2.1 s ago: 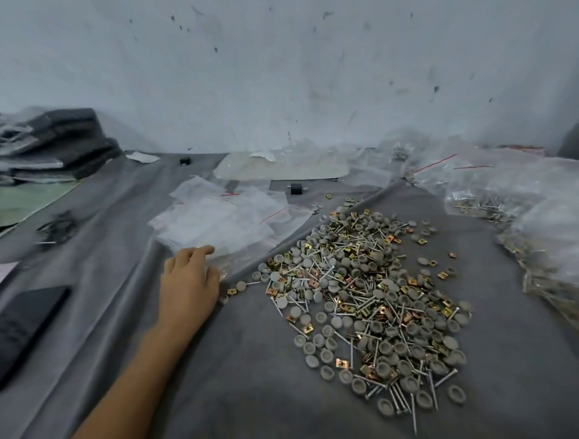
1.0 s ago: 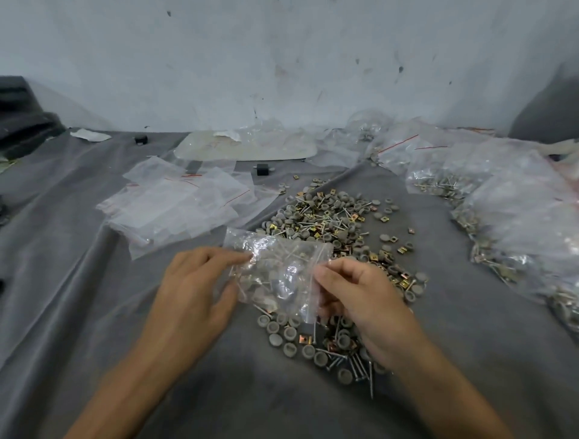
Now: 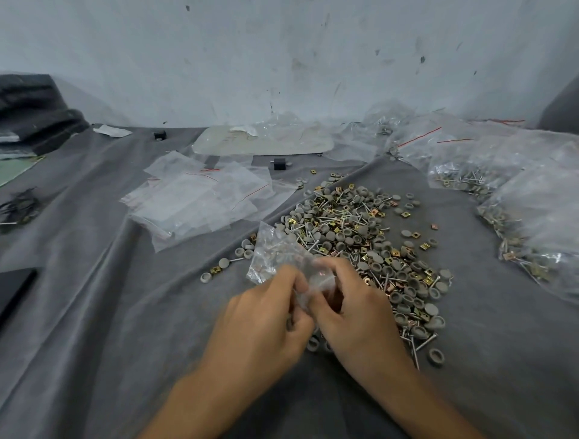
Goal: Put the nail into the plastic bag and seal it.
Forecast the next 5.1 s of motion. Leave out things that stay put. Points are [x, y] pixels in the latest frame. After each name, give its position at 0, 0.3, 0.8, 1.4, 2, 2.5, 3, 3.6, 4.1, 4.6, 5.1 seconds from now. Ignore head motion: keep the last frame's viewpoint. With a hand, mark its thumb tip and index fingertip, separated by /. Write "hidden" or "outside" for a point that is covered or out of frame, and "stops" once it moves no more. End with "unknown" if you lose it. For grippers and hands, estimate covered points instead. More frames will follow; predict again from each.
small clear zip bag: [285, 259] [288, 263] [244, 262] [272, 269] [285, 279] [284, 281] [285, 282] [288, 283] [293, 288] stops
steel nails: hidden hidden hidden hidden hidden hidden [346, 253] [317, 277] [310, 274] hidden hidden
left hand: [307, 313]/[304, 293] [290, 286]/[308, 262] [225, 251]/[242, 239] [280, 280]/[276, 255] [279, 273]/[280, 266] [279, 272]/[281, 265] [280, 271]/[283, 264] [281, 273]/[285, 265] [285, 273]/[287, 269] stops
right hand: [306, 292]/[309, 266] [312, 293]/[312, 264] [355, 262]/[345, 254] [353, 262]/[354, 270] [338, 263]/[325, 256] [339, 273]/[342, 268] [353, 254]/[351, 260] [326, 276]/[321, 273] [311, 278]/[309, 274] [305, 281]/[313, 278] [315, 280]/[303, 272]

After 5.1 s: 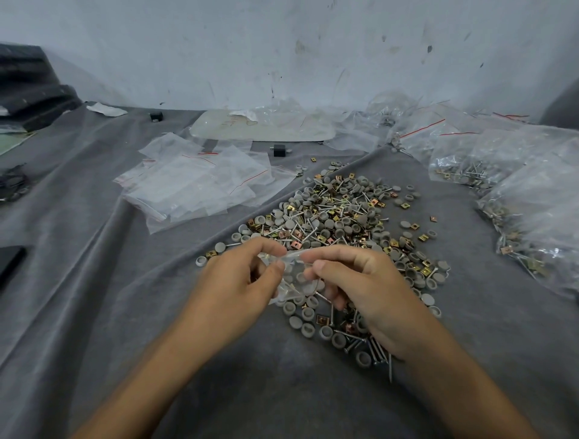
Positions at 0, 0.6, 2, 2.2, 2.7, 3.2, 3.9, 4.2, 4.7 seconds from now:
small clear zip bag: [289, 277] [286, 275] [278, 263] [280, 264] [283, 266] [285, 271] [281, 262] [275, 257] [220, 237]
steel nails: hidden hidden hidden hidden [332, 250] [304, 283] hidden hidden hidden
left hand: [282, 261]/[286, 256] [283, 261]/[288, 256] [264, 248]/[270, 243] [266, 249]/[274, 243] [268, 252]/[276, 248] [277, 256]/[283, 251] [265, 248]/[273, 242] [257, 243]/[266, 235] [193, 210]/[203, 197]
right hand: [314, 266]/[301, 257] [337, 296]/[304, 261] [320, 267]/[326, 261] [323, 271]/[332, 268] [338, 248]/[336, 257] [311, 264]/[302, 261] [320, 262]/[316, 260] [305, 309]/[311, 299] [305, 307]/[308, 295]

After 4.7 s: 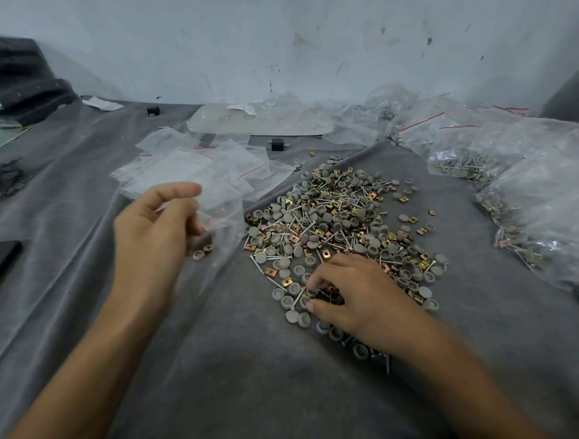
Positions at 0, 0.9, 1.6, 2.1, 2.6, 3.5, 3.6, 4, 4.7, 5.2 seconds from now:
small clear zip bag: [217, 231] [231, 221] [272, 254] [273, 253] [262, 244] [276, 257] [271, 253] [272, 254] [276, 257] [285, 264]
left hand: [190, 203]/[199, 190] [217, 206]/[234, 204] [261, 238]/[277, 235] [259, 238]/[276, 233] [246, 231]/[264, 223] [265, 245]/[280, 234] [260, 243]/[276, 231] [262, 242]/[278, 230] [267, 243]/[282, 232] [276, 255]/[292, 242]
right hand: [303, 300]/[306, 288] [295, 277]/[282, 274] [305, 260]/[310, 261] [314, 251]/[310, 250] [293, 296]/[295, 289] [326, 248]/[321, 239] [327, 264]/[326, 263] [320, 315]/[331, 308] [313, 293]/[318, 290] [305, 266]/[304, 250]

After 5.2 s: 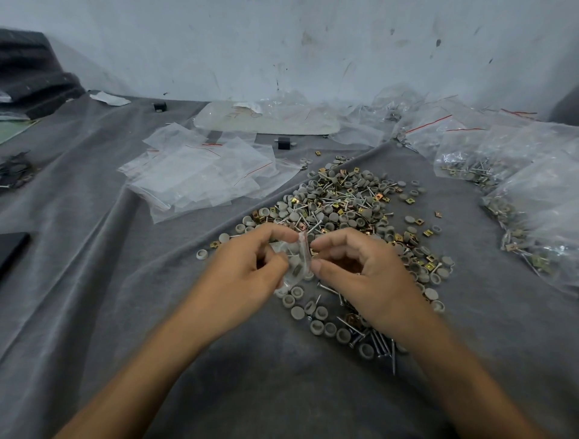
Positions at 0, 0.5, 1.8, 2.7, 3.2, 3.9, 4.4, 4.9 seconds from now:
small clear zip bag: [292, 262] [285, 254] [289, 255] [287, 258] [291, 257] [290, 257] [284, 257] [283, 253]
brass clips: hidden hidden [374, 230] [305, 255] [310, 257] [304, 254] hidden hidden
left hand: [284, 252]/[300, 240] [272, 243]/[289, 230] [274, 246]/[292, 231] [284, 248]/[298, 237] [283, 252]/[300, 237] [281, 250]/[299, 238] [276, 242]/[293, 229] [272, 240]/[289, 229]
right hand: [312, 264]/[312, 248] [399, 238]/[400, 238] [368, 232]/[361, 224] [302, 264]/[298, 250] [298, 267]/[314, 258] [305, 265]/[301, 247] [307, 284]/[303, 282] [291, 306]/[287, 293]

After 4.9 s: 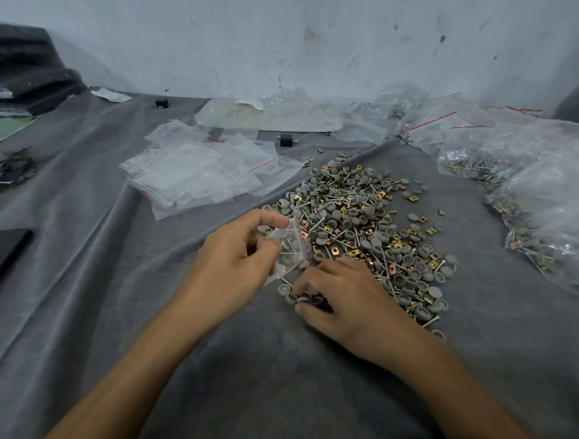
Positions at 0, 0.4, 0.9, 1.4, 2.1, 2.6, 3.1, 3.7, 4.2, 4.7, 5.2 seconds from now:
small clear zip bag: [286, 250] [274, 244] [179, 237] [172, 236] [264, 253] [296, 270] [299, 268] [300, 264] [300, 265] [296, 259] [298, 264]
grey plastic caps: hidden hidden [305, 297] [303, 292] [328, 252] [325, 244] [329, 241] [321, 252] [314, 259] hidden hidden
grey plastic cap: hidden hidden hidden hidden hidden hidden hidden [312, 315] [312, 315] [311, 313] [312, 260]
left hand: [275, 237]/[292, 225] [261, 227]/[281, 216] [140, 215]/[123, 210] [135, 208]/[120, 204] [255, 236]/[271, 230] [296, 261]/[312, 252] [300, 256]/[312, 243] [302, 254]/[314, 253] [294, 251]/[308, 242] [291, 244]/[305, 234] [294, 252]/[309, 241]
right hand: [293, 304]/[290, 290] [295, 300]/[300, 288] [296, 301]/[301, 291] [299, 289]/[297, 292] [327, 253]/[329, 254] [332, 240]/[329, 237] [333, 241]/[325, 240] [325, 249]/[321, 248] [316, 258]/[314, 247] [304, 319]/[313, 306] [313, 270]/[313, 259]

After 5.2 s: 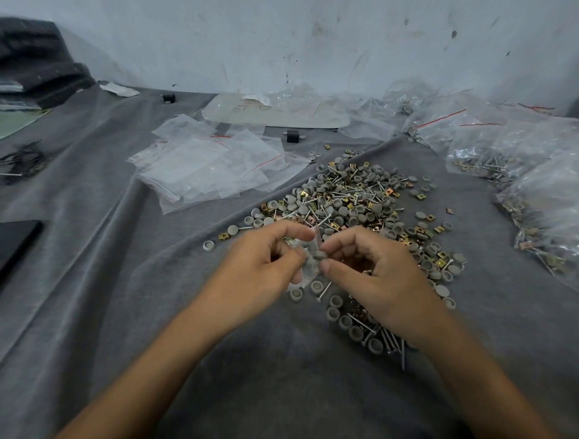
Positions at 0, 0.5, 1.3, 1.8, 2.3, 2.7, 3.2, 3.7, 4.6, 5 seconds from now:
small clear zip bag: [305, 260] [286, 237] [294, 243] [305, 258] [305, 257] [303, 251] [296, 246] [307, 259] [295, 243] [300, 253]
grey plastic cap: [296, 294] [296, 295] [304, 300] [313, 254] hidden hidden hidden hidden hidden hidden
grey plastic cap: hidden hidden hidden [320, 296] [320, 296] [320, 296] [318, 291] [329, 247] hidden hidden
left hand: [301, 247]/[316, 236] [272, 227]/[290, 215] [285, 231]/[300, 220] [298, 251]/[314, 231] [295, 251]/[313, 230] [293, 243]/[311, 224] [285, 235]/[302, 215] [297, 250]/[315, 236] [277, 236]/[294, 219] [288, 246]/[307, 227]
right hand: [320, 265]/[320, 255] [297, 294]/[296, 282] [301, 305]/[305, 295] [319, 255]/[311, 248] [323, 252]/[315, 246] [333, 243]/[327, 236] [311, 291]/[316, 288] [331, 249]/[332, 245] [317, 274]/[309, 262] [336, 253]/[332, 246]

